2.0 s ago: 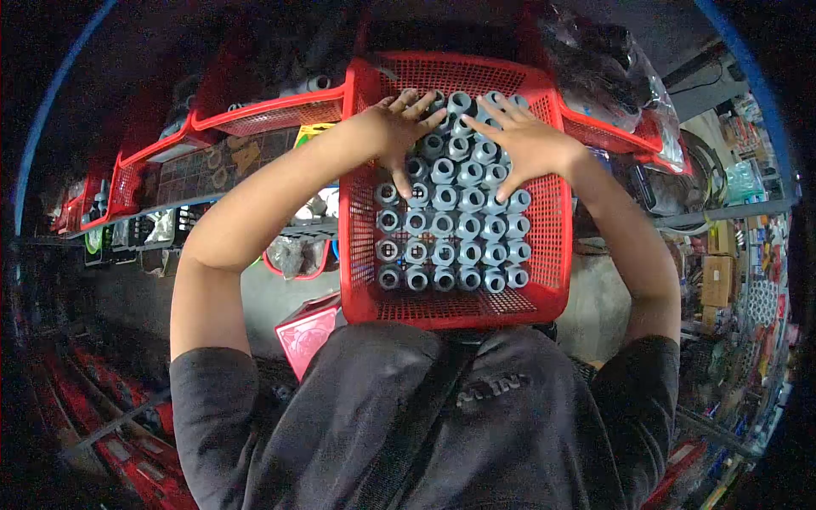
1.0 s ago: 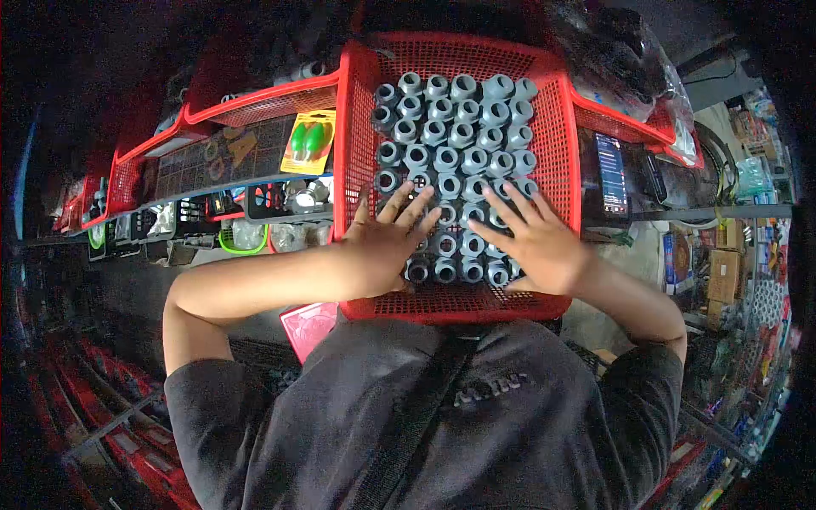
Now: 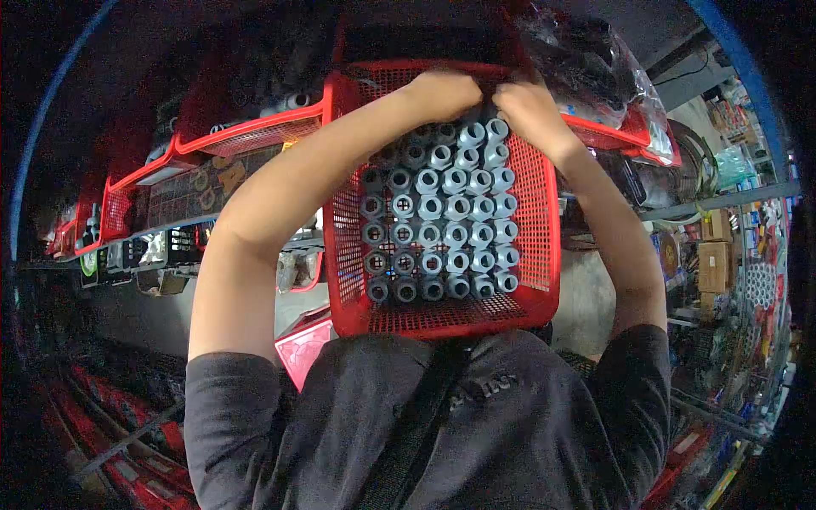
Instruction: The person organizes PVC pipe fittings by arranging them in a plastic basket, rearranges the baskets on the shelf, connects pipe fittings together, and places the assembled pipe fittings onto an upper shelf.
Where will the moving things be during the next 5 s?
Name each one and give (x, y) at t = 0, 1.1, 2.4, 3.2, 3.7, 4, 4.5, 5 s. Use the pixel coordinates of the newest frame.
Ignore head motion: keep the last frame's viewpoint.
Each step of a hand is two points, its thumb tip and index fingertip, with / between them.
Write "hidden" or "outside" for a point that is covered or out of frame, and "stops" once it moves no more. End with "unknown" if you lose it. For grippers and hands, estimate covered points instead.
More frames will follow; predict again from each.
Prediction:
left hand: (463, 109)/(463, 106) (449, 153)/(469, 131) (461, 277)/(495, 234) (422, 311)/(481, 288) (415, 293)/(457, 222) (401, 272)/(436, 188) unknown
right hand: (504, 106)/(503, 104) (523, 154)/(506, 141) (528, 246)/(516, 226) (514, 292)/(501, 278) (504, 290)/(470, 241) (485, 276)/(460, 210) (483, 237)/(457, 163) (484, 202)/(448, 123)

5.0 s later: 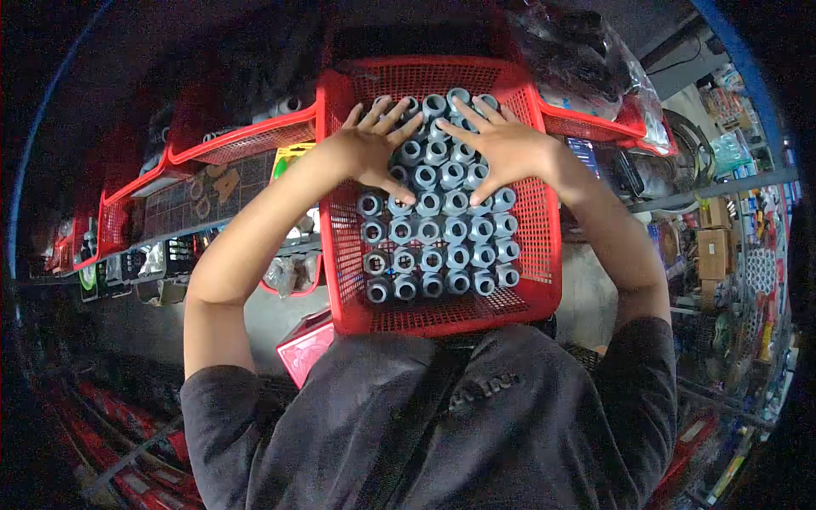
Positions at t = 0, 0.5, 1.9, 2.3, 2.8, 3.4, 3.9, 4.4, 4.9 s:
red basket of upright gray PVC adapters: (436, 196) (436, 196) (436, 196) (436, 196) (436, 196) (436, 196) (436, 196) (438, 189) (450, 185)

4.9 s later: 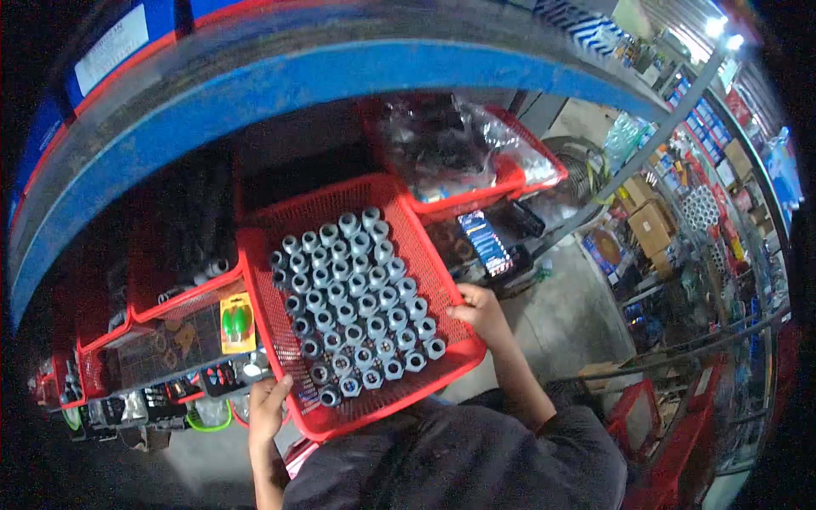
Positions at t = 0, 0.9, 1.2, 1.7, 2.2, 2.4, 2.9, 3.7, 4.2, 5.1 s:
red basket of upright gray PVC adapters: (354, 303) (350, 332) (347, 323) (332, 280) (317, 228) (316, 218) stops
yellow blister pack with green items: (237, 323) (237, 323) (237, 323) (237, 323) (237, 323) (237, 323) (237, 323) (237, 323) (255, 325) (407, 293)
left hand: (286, 375)/(286, 400) (284, 399)/(264, 403) (389, 415)/(361, 388) (369, 375)/(336, 357) (345, 304)/(308, 299) (339, 289)/(302, 285) (337, 354)/(317, 329) (300, 407)/(279, 401) (265, 373)/(230, 363) (363, 381)/(339, 346)
right hand: (448, 313)/(441, 297) (480, 322)/(483, 303) (406, 404)/(403, 378) (382, 365)/(387, 345) (353, 298)/(365, 281) (346, 284)/(360, 267) (418, 322)/(420, 300) (452, 407)/(440, 395) (370, 432)/(361, 417) (425, 308)/(418, 308)

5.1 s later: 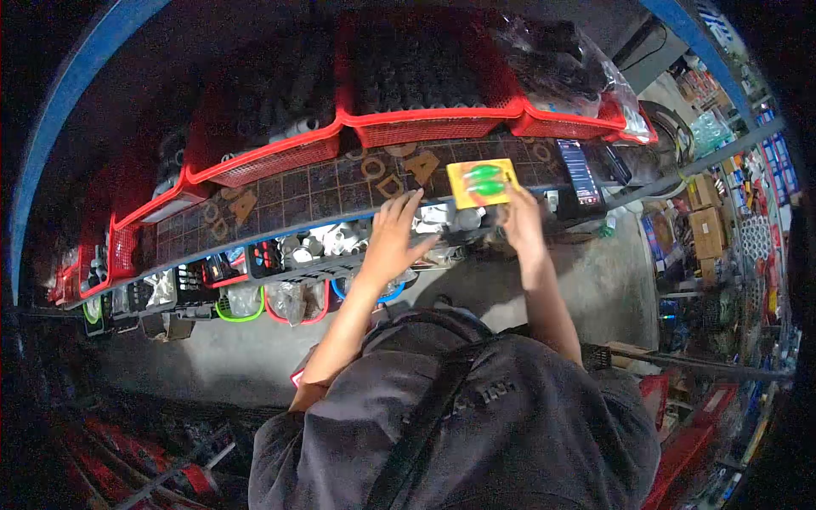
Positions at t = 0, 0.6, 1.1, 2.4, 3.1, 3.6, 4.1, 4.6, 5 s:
yellow blister pack with green items: (483, 182) (497, 173) (501, 163) (494, 162) stops
left hand: (433, 237)/(419, 191) (483, 218)/(483, 186) (517, 224)/(521, 192) (268, 403)/(322, 403) (270, 333)/(299, 335) (267, 279)/(272, 290) (228, 205)/(218, 195) (229, 174)/(222, 157) (231, 178)/(222, 161)
right hand: (508, 183)/(501, 183) (503, 212)/(520, 186) (523, 188)/(533, 165) (478, 345)/(482, 346) (510, 298)/(508, 291) (562, 159)/(576, 162) (374, 169)/(371, 155) (305, 171)/(291, 142) (295, 173)/(296, 147)

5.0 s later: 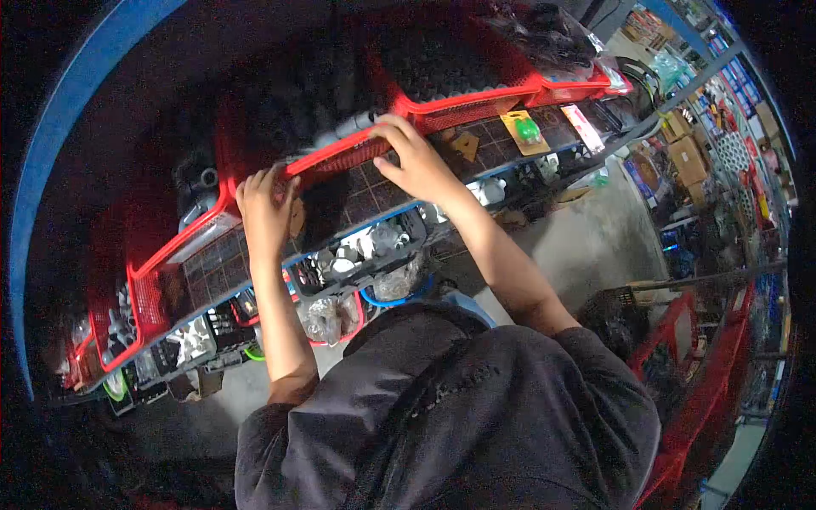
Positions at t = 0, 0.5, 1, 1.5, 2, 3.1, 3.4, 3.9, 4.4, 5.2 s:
red basket of assorted gray PVC tees and fittings: (303, 105) (303, 109) (303, 109) (300, 112) (308, 124) (303, 141) stops
left hand: (296, 180)/(279, 165) (280, 238)/(265, 226) (286, 223)/(268, 209) (300, 173)/(288, 166) (306, 197)/(294, 190) (242, 206)/(226, 192) (246, 217)/(234, 189) (244, 215)/(236, 195) (238, 218)/(231, 220) (245, 232)/(228, 218)
right hand: (378, 161)/(376, 135) (573, 146)/(584, 134) (548, 110)/(552, 102) (419, 114)/(418, 103) (416, 107)/(417, 98) (404, 136)/(404, 106) (411, 144)/(409, 107) (410, 149)/(402, 110) (417, 145)/(414, 105) (410, 150)/(413, 103)

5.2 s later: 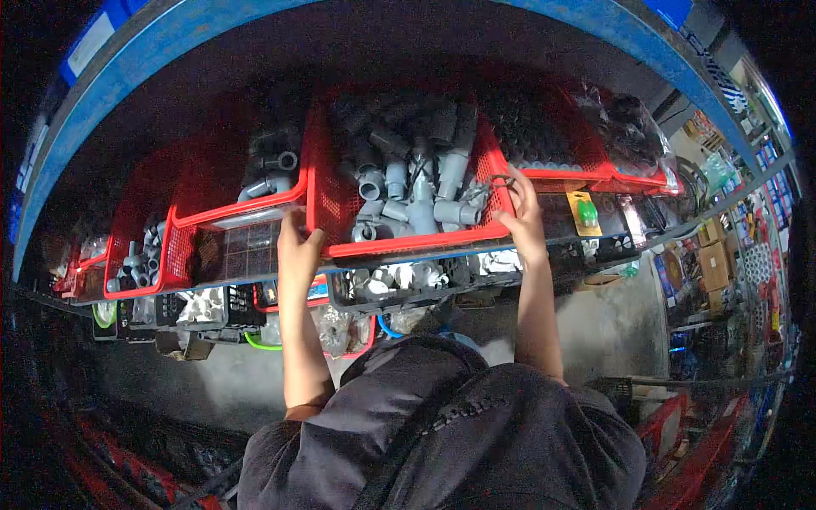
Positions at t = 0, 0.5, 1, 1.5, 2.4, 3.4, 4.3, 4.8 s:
red basket of assorted gray PVC tees and fittings: (405, 172) (407, 169) (412, 200) (418, 200) (439, 198) (453, 263) (492, 249) (482, 244)
left hand: (317, 229)/(302, 209) (320, 228)/(313, 200) (329, 257)/(318, 224) (329, 273)/(305, 248) (475, 281)/(466, 262) (477, 356)/(470, 344) (484, 374)/(479, 370) (417, 336)/(413, 331)
right hand: (497, 209)/(511, 167) (506, 167)/(514, 153) (511, 214)/(532, 168) (550, 207)/(552, 191) (532, 180)/(539, 158) (521, 175)/(529, 156) (633, 223)/(640, 208) (606, 290)/(610, 277)

